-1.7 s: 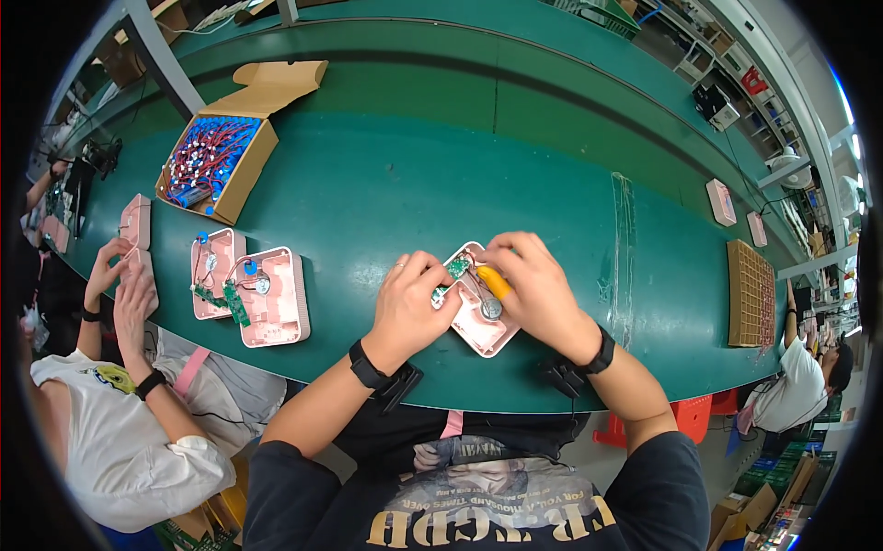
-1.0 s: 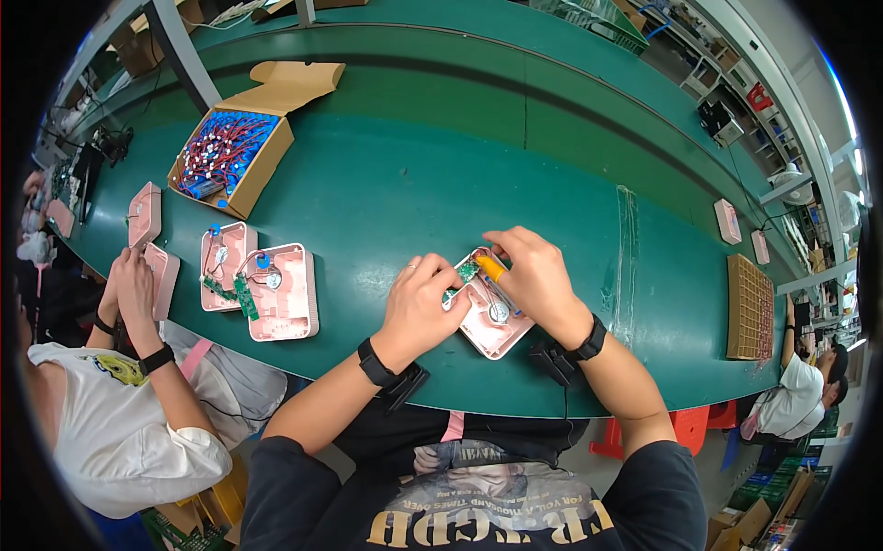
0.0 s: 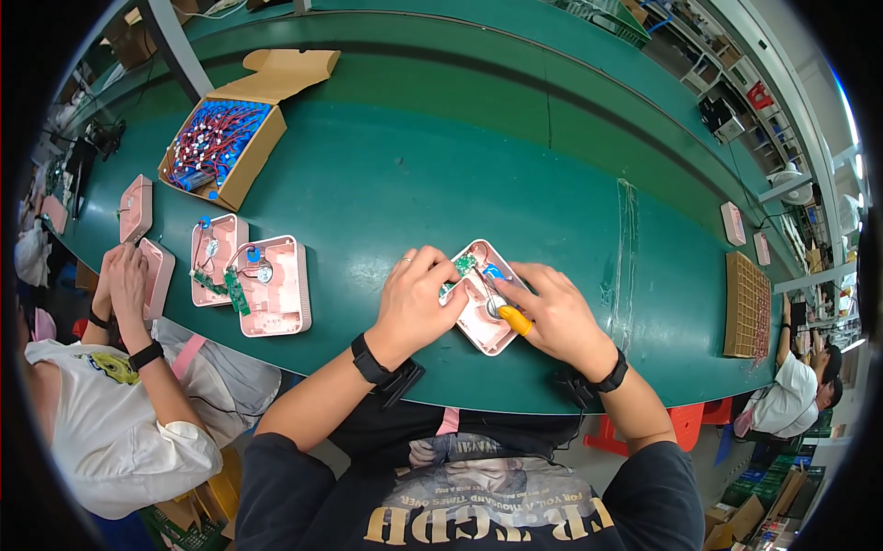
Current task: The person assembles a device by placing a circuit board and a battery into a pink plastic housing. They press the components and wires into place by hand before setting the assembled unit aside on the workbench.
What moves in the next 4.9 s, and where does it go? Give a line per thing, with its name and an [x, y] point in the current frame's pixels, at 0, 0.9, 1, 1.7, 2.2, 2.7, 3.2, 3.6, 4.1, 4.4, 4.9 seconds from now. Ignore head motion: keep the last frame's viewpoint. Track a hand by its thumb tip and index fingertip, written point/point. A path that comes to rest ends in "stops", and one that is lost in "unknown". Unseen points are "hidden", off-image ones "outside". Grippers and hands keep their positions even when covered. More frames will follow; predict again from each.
pink plastic housing: [484, 299] [565, 161] [584, 141] [636, 156] stops
pink plastic housing: [273, 287] [272, 282] [272, 284] [446, 290] [478, 314] [478, 314] [467, 318] [460, 302] stops
green circuit board: [236, 292] [236, 281] [239, 282] [430, 238] [458, 237] [461, 256] [507, 236] [512, 263] stops
blue battery with wires: [494, 273] [580, 161] [597, 144] [646, 161] stops
blue battery with wires: [254, 255] [257, 252] [261, 252] [472, 244] [523, 238] [524, 250] [525, 263] [550, 275] [547, 265] stops
left hand: [461, 286]/[450, 283] [323, 305]/[301, 286] [305, 310]/[282, 295] [421, 326]/[424, 301] [439, 243]/[435, 243] [453, 246]/[451, 243] [440, 316]/[426, 273] [440, 332]/[433, 307] [436, 338]/[435, 320] unknown
right hand: [509, 311]/[499, 285] [552, 190]/[580, 156] [569, 164]/[599, 137] [471, 261]/[465, 225] [513, 249]/[506, 235] [485, 274]/[479, 255] [531, 258]/[529, 246] [548, 271]/[544, 256] [462, 317]/[445, 301] stops

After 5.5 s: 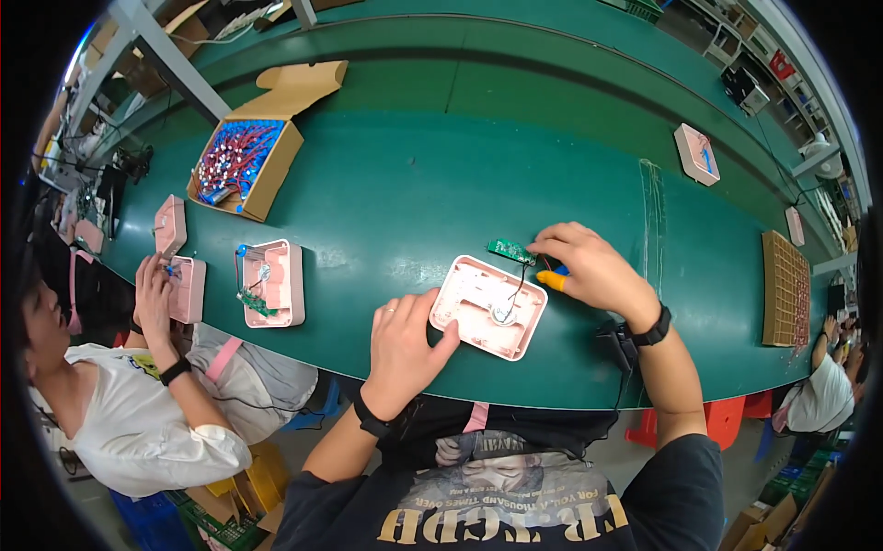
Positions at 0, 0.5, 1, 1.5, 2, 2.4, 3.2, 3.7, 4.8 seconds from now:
pink plastic housing: [488, 307] [485, 320] [478, 345] [468, 333] [478, 334] [474, 334] [475, 326] [472, 325] [554, 145]
green circuit board: [510, 251] [508, 256] [479, 289] [469, 311] [469, 311] [464, 310] [448, 302] [450, 304] [548, 120]
blue battery with wires: [559, 270] hidden hidden hidden hidden [522, 286] [490, 296] [483, 298] [570, 136]
left hand: [447, 323]/[437, 296] [444, 315]/[432, 285] [457, 329]/[455, 297] [460, 333]/[455, 303] [458, 336]/[459, 319] [453, 331]/[454, 318] [445, 327]/[439, 320] [448, 327]/[442, 320] [320, 308]/[303, 293]
right hand: [550, 272]/[537, 252] [534, 265]/[526, 244] [515, 299]/[506, 288] [504, 315]/[494, 302] [505, 315]/[496, 305] [541, 299]/[523, 278] [507, 311]/[494, 284] [520, 329]/[500, 300] [558, 173]/[575, 131]

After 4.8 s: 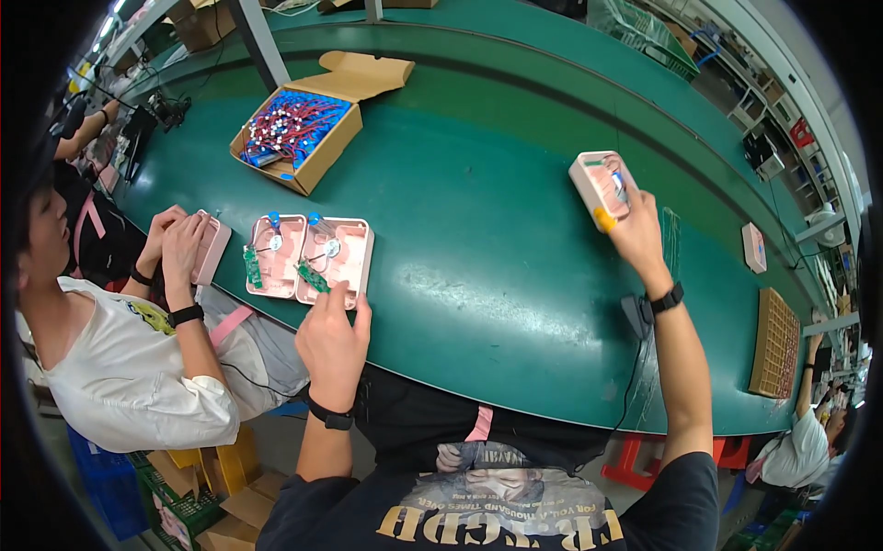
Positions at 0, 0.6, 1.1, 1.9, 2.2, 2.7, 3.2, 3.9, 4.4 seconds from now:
pink plastic housing: [604, 189] [640, 159] [670, 186] stops
pink plastic housing: [335, 262] [469, 288] [493, 297] [493, 297] [508, 311] [512, 331] stops
green circuit board: [313, 278] [446, 275] [474, 262] [494, 267] [521, 248] [494, 303] stops
blue battery with wires: [618, 183] [652, 187] [680, 191] stops
blue battery with wires: [315, 220] [506, 262] [528, 265] hidden hidden hidden hidden hidden [572, 278]
left hand: [356, 297]/[341, 280] [441, 339]/[449, 323] [455, 272]/[451, 265] [469, 271]/[468, 256] [472, 305]/[468, 259] [487, 329]/[481, 285] [487, 332]/[474, 303] [490, 332]/[479, 306] [482, 330]/[483, 316]
right hand: [596, 212]/[617, 177] [620, 165]/[649, 142] [514, 286]/[505, 255] [514, 284]/[508, 265] [537, 273]/[536, 261] [525, 308]/[521, 296] [531, 311]/[525, 295] [525, 316]/[518, 301] [521, 314]/[514, 302]

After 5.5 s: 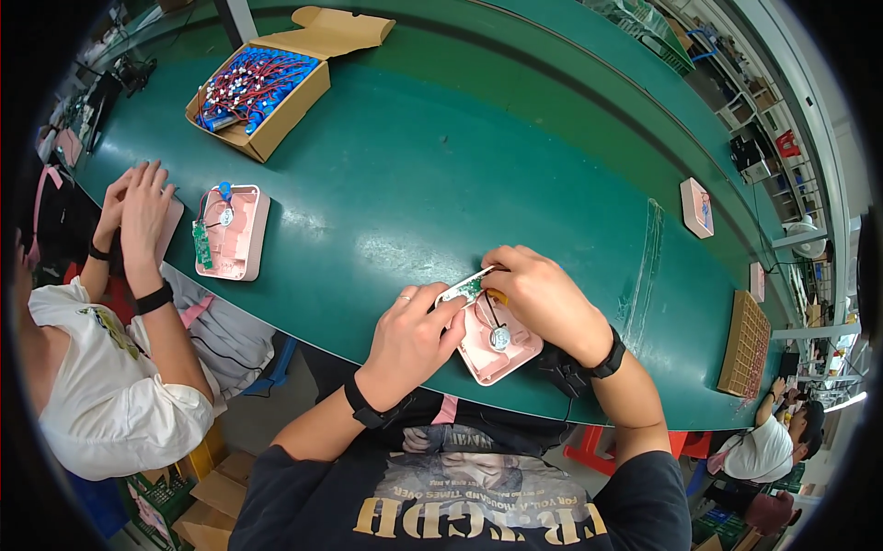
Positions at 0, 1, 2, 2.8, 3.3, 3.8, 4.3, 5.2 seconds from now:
pink plastic housing: [491, 328] [496, 325] [491, 327] [490, 327] [485, 323] [611, 138] [658, 168] [658, 168]
pink plastic housing: [232, 231] [232, 231] [232, 231] [232, 231] [232, 231] [250, 222] [426, 268] [441, 273]
green circuit board: [469, 289] [450, 301] [456, 302] [458, 299] [468, 291] hidden hidden hidden
green circuit board: [201, 245] [201, 245] [201, 245] [201, 245] [201, 245] [216, 237] [396, 240] [440, 244]
blue battery with wires: hidden [516, 275] [496, 307] [495, 301] [507, 309] [600, 236] [669, 175] [669, 175]
blue battery with wires: [225, 190] [225, 190] [225, 190] [225, 190] [225, 190] [244, 188] [463, 257] [513, 263]
left hand: [456, 315]/[459, 301] [449, 320]/[447, 311] [450, 321]/[450, 313] [453, 320]/[450, 315] [450, 319]/[451, 305] [273, 262]/[262, 243] [405, 309]/[413, 290] [432, 249]/[431, 251]
right hand: [500, 294]/[490, 283] [517, 288]/[508, 260] [505, 310]/[498, 291] [507, 313]/[498, 292] [480, 366]/[502, 299] [593, 144]/[614, 117] [502, 253]/[494, 211] [497, 256]/[490, 225]

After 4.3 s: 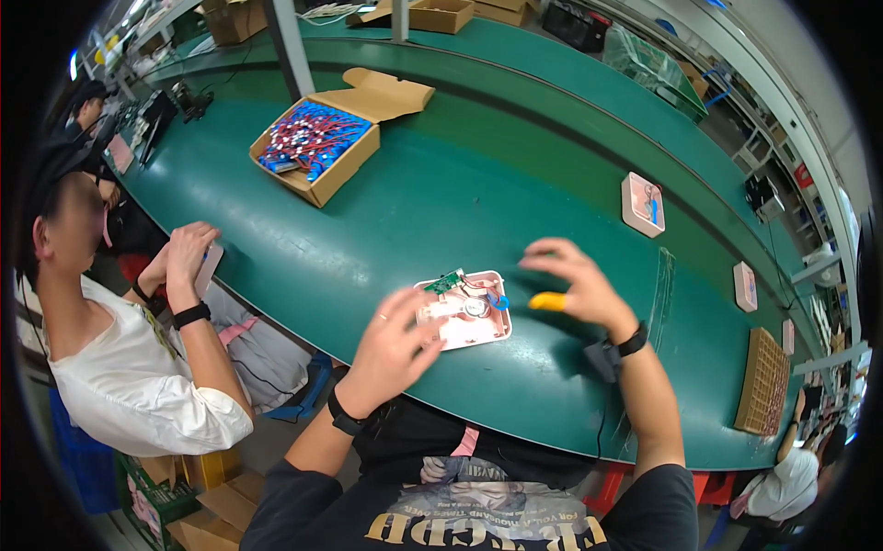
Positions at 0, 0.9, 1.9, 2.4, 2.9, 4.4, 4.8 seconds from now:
pink plastic housing: [466, 311] [479, 319] [500, 351] stops
green circuit board: [444, 284] [482, 293] [490, 315] stops
blue battery with wires: [499, 302] [544, 311] hidden hidden hidden [514, 334] [517, 337]
left hand: [445, 346]/[453, 330] [472, 297]/[470, 299] [474, 342]/[467, 295] [473, 346]/[473, 319] [474, 344]/[475, 334] [469, 343]/[466, 337] [470, 344]/[468, 337]
right hand: [533, 304]/[527, 266] [528, 306]/[524, 278] [519, 321]/[514, 309] [515, 332]/[507, 322] [515, 330]/[505, 320] [519, 342]/[513, 324] [522, 343]/[515, 326]

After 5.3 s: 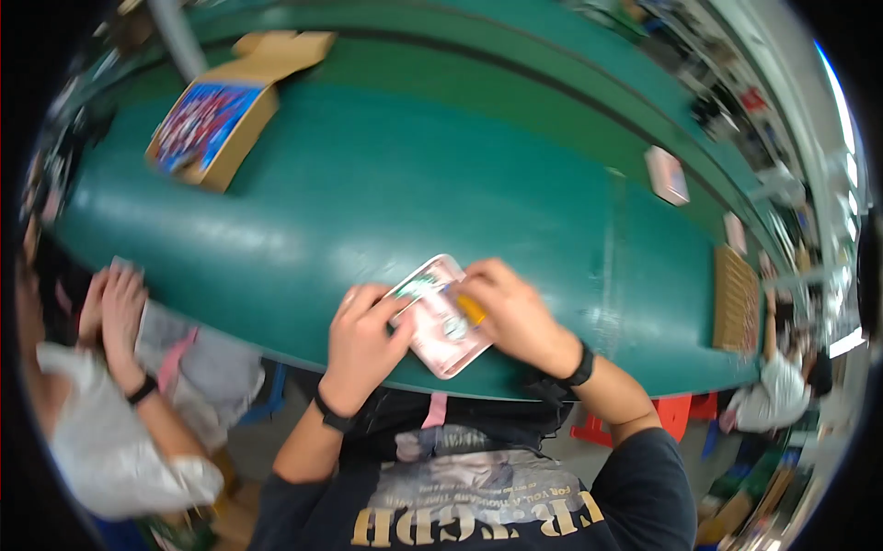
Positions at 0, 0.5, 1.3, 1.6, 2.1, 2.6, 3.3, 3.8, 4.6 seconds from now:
pink plastic housing: [441, 317] [482, 314] [587, 150] [588, 122] [585, 120] [607, 127] [637, 134] stops
green circuit board: [418, 287] [393, 277] hidden hidden hidden hidden hidden hidden hidden
blue battery with wires: [481, 308] [518, 306] [604, 151] [601, 126] [598, 126] [615, 136] [645, 142] stops
left hand: [404, 314]/[403, 304] [378, 299]/[368, 300] [254, 228]/[248, 207] [275, 219]/[260, 194] [314, 291]/[280, 240] [310, 292]/[271, 238] [455, 236]/[461, 218] [402, 147]/[382, 174] [425, 208]/[427, 191]
right hand: [465, 314]/[448, 290] [415, 371]/[436, 294] [575, 169]/[601, 151] [572, 128]/[599, 123] [554, 143]/[597, 128] [559, 152]/[584, 147] [556, 147]/[568, 142] [465, 143]/[473, 167] [430, 196]/[465, 214]

